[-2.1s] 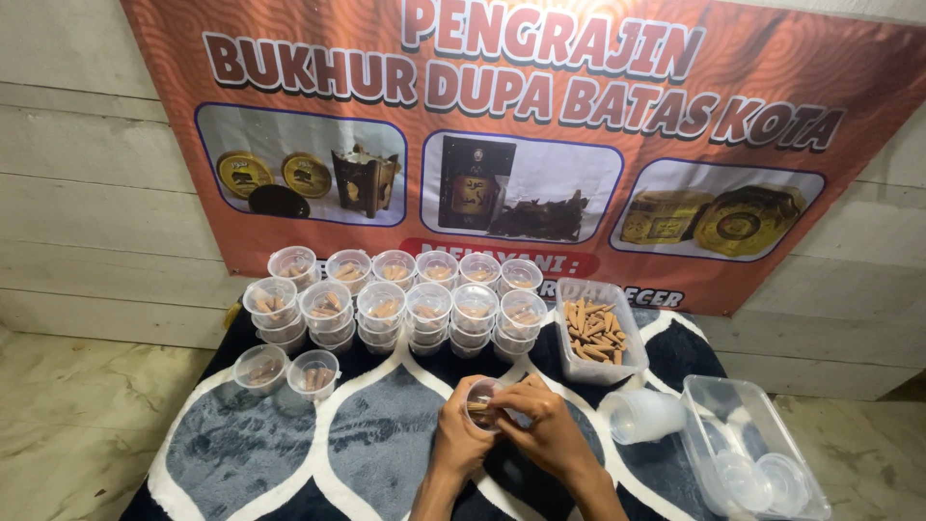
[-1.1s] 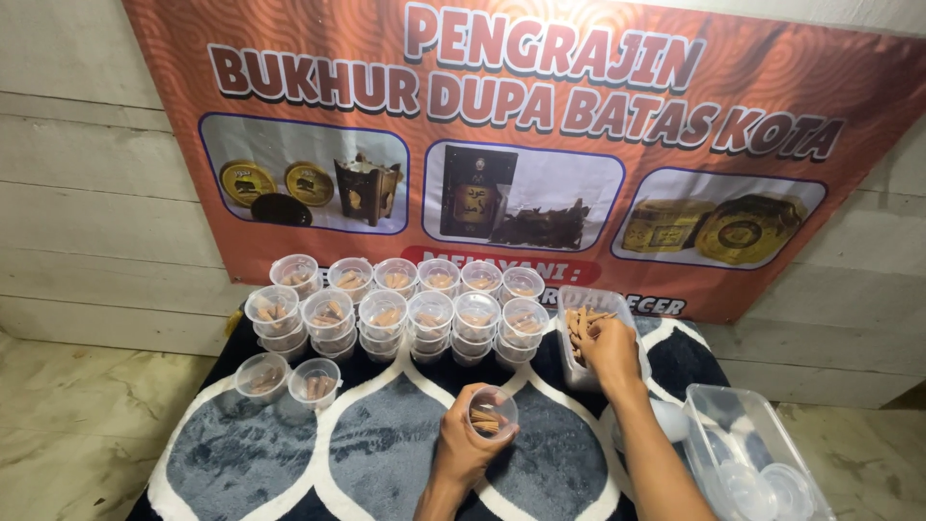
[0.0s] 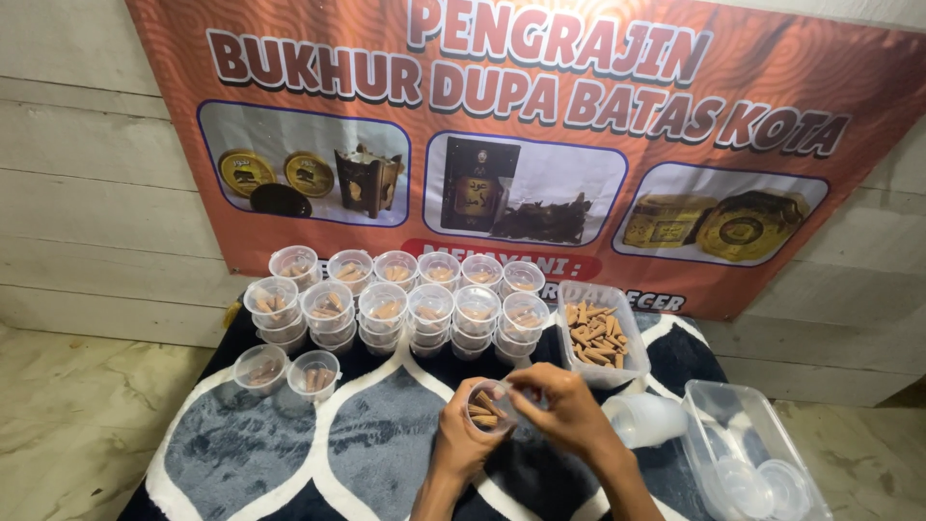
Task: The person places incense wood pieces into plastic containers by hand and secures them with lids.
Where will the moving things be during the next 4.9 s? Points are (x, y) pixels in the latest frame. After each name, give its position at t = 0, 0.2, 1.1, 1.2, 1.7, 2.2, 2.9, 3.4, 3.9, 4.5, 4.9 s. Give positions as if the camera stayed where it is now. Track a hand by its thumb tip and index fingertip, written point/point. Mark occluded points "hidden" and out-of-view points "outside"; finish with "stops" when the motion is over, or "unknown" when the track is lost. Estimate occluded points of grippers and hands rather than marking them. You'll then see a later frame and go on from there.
brown incense cone: hidden hidden (554, 346) (527, 370) (483, 407) hidden hidden hidden hidden hidden hidden
brown incense cone: hidden hidden hidden hidden hidden hidden (591, 346) (485, 402) hidden hidden hidden
right hand: (511, 396)/(508, 385) (573, 336)/(569, 330) (560, 359)/(558, 352) (538, 382)/(536, 379) (488, 423)/(486, 420) (593, 358)/(580, 355) (600, 355)/(587, 360) (489, 404)/(484, 395) (661, 374)/(666, 357) (735, 473)/(711, 441) (735, 456)/(723, 436)

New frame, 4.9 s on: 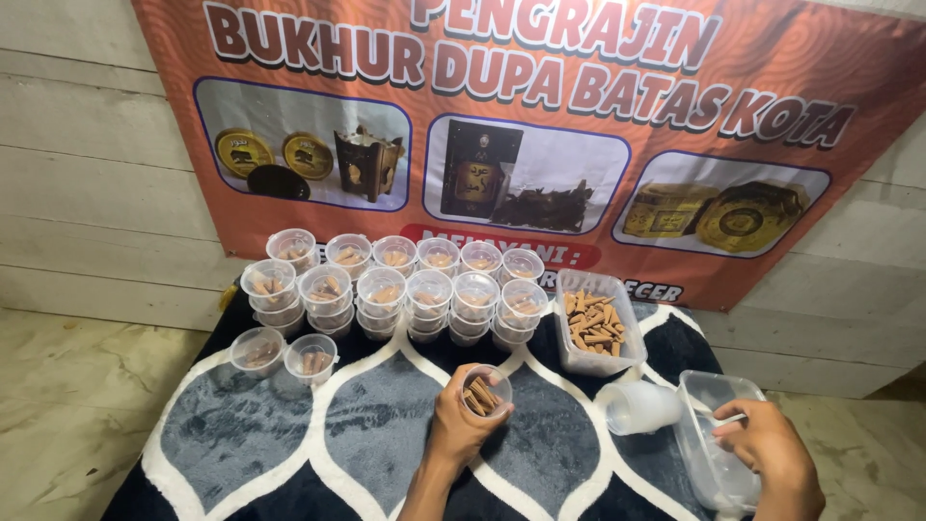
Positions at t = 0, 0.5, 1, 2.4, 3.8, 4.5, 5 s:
small clear plastic cup: (485, 394) (484, 393) (485, 393) (488, 396) (491, 405) (493, 416) (488, 406)
round clear plastic lid: (726, 421) (734, 419) (729, 410) (491, 390) (491, 399) stops
left hand: (511, 407)/(495, 379) (512, 407)/(494, 380) (514, 408)/(495, 381) (458, 388)/(488, 374) (470, 368)/(486, 358) (484, 377)/(504, 384) (467, 374)/(491, 380)
right hand: (725, 442)/(715, 423) (758, 417)/(745, 400) (756, 415)/(740, 402) (511, 386)/(508, 383) (501, 391)/(488, 376) (495, 399)/(485, 381) (488, 402)/(489, 387)

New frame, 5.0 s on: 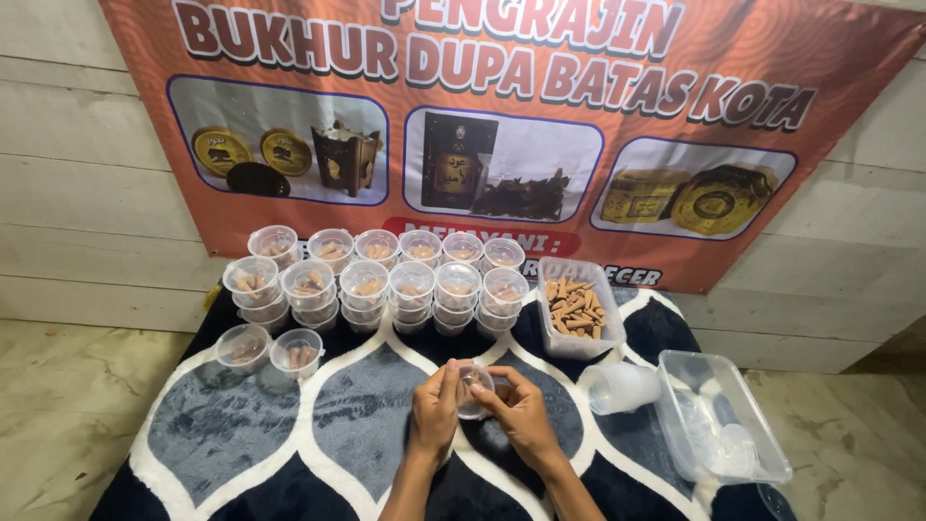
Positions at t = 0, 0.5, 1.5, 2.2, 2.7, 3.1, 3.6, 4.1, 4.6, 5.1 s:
small clear plastic cup: (472, 394) (439, 377) (358, 354) stops
small clear plastic cup: hidden hidden hidden hidden (586, 384) (553, 384) (484, 403) (475, 401) (470, 397) (467, 397)
round clear plastic lid: (472, 388) (439, 371) (358, 347) stops
brown incense cone: hidden hidden hidden hidden hidden hidden hidden (577, 327) (471, 380) (459, 404)
left hand: (452, 364)/(477, 369) (455, 397)/(419, 364) (378, 375)/(324, 376) (434, 378)/(414, 366) (491, 412)/(479, 390) (518, 436)/(497, 389) (500, 420)/(485, 378) (494, 416)/(484, 378) (494, 413)/(478, 377) (487, 414)/(476, 373)
right hand: (473, 390)/(474, 376) (482, 379)/(485, 383) (511, 376)/(520, 367) (603, 376)/(602, 361) (603, 375)/(599, 371) (574, 377)/(578, 379) (546, 353)/(547, 348) (577, 326)/(583, 329) (482, 387)/(482, 382) (465, 401)/(469, 398)

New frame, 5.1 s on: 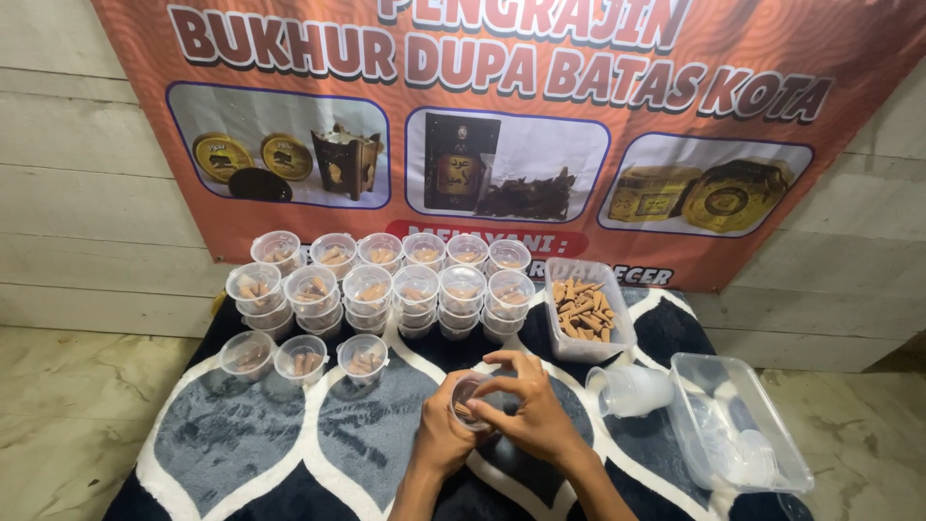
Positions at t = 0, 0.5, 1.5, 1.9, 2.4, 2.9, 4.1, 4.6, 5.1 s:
brown incense cone: hidden hidden hidden hidden (564, 298) (481, 375) hidden hidden hidden
brown incense cone: hidden hidden hidden hidden hidden hidden hidden (569, 292) (475, 393)
right hand: (471, 407)/(475, 403) (566, 328)/(559, 320) (473, 403)/(474, 371) (477, 389)/(480, 360) (559, 309)/(559, 309) (495, 385)/(493, 382) (584, 312)/(584, 319) (564, 296)/(574, 297) (484, 406)/(485, 399)

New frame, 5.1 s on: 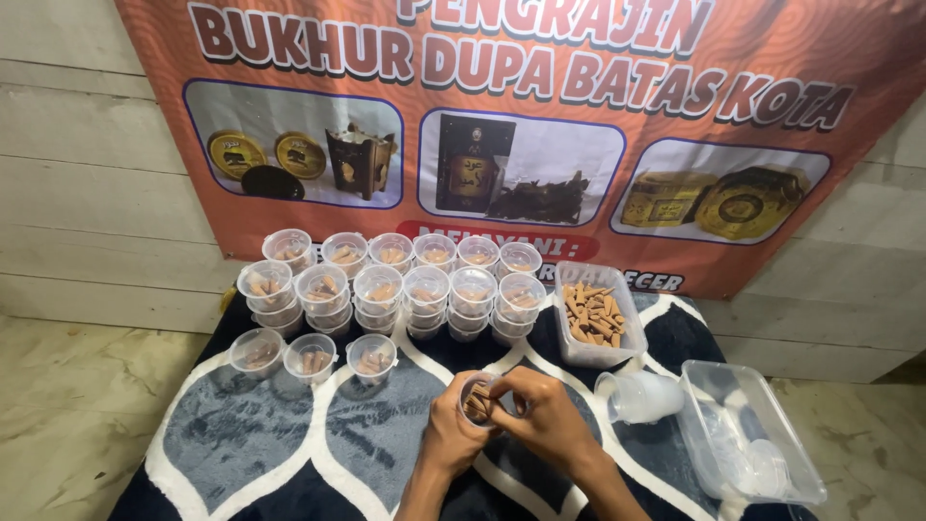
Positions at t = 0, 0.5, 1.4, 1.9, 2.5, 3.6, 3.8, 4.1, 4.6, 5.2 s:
round clear plastic lid: hidden hidden hidden hidden hidden (722, 405) (725, 399) (728, 359) (489, 393) (478, 402)
brown incense cone: hidden hidden (572, 296) (476, 393) hidden hidden hidden hidden hidden hidden
left hand: (508, 422)/(490, 382) (510, 418)/(492, 383) (508, 416)/(489, 382) (505, 417)/(490, 382) (508, 417)/(488, 382) (508, 416)/(488, 381) (508, 415)/(488, 380) (516, 420)/(490, 383) (444, 383)/(479, 373) (448, 386)/(488, 389)
right hand: (491, 409)/(492, 402) (584, 314)/(585, 304) (574, 308)/(577, 312) (475, 406)/(476, 383) (696, 406)/(714, 395) (699, 416)/(725, 398) (717, 404)/(731, 391) (746, 363)/(749, 351) (494, 419)/(494, 419) (484, 429)/(485, 434)

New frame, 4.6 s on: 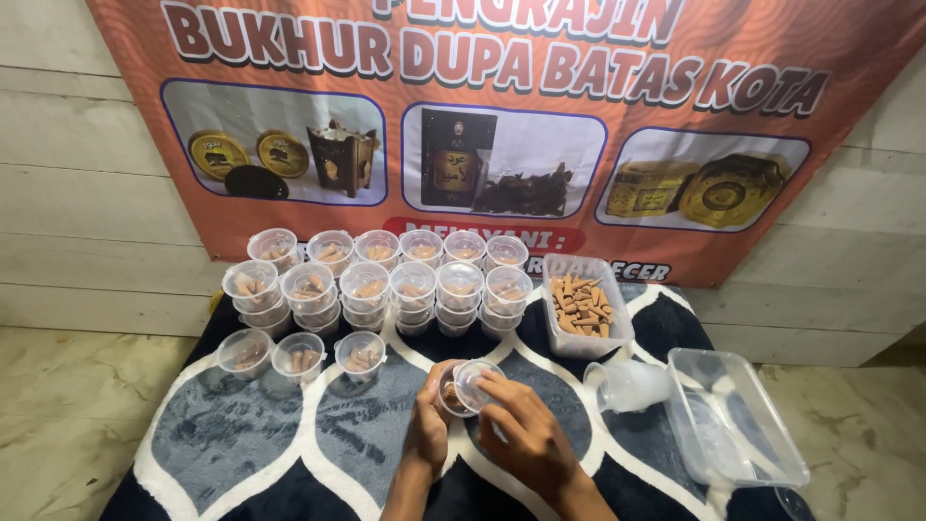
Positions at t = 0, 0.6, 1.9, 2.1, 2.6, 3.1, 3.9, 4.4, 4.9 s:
small clear plastic cup: (462, 392) (466, 398) (460, 421) (466, 402) (476, 387) (474, 389) (478, 396) stops
round clear plastic lid: (477, 385) (467, 395) (462, 419) (466, 399) (476, 381) (474, 384) (478, 391) stops
left hand: (434, 378)/(470, 367) (438, 380)/(478, 382) (444, 396)/(460, 425) (465, 388)/(481, 389) (471, 383)/(470, 350) (448, 373)/(466, 353) (471, 383)/(479, 361) (476, 386)/(478, 373) (459, 378)/(471, 367)
right hand: (483, 411)/(482, 411) (474, 422)/(474, 426) (477, 433)/(485, 441) (490, 409)/(487, 403) (481, 399)/(485, 367) (481, 399)/(493, 367) (479, 400)/(483, 369) (481, 402)/(481, 375) (483, 404)/(480, 387)

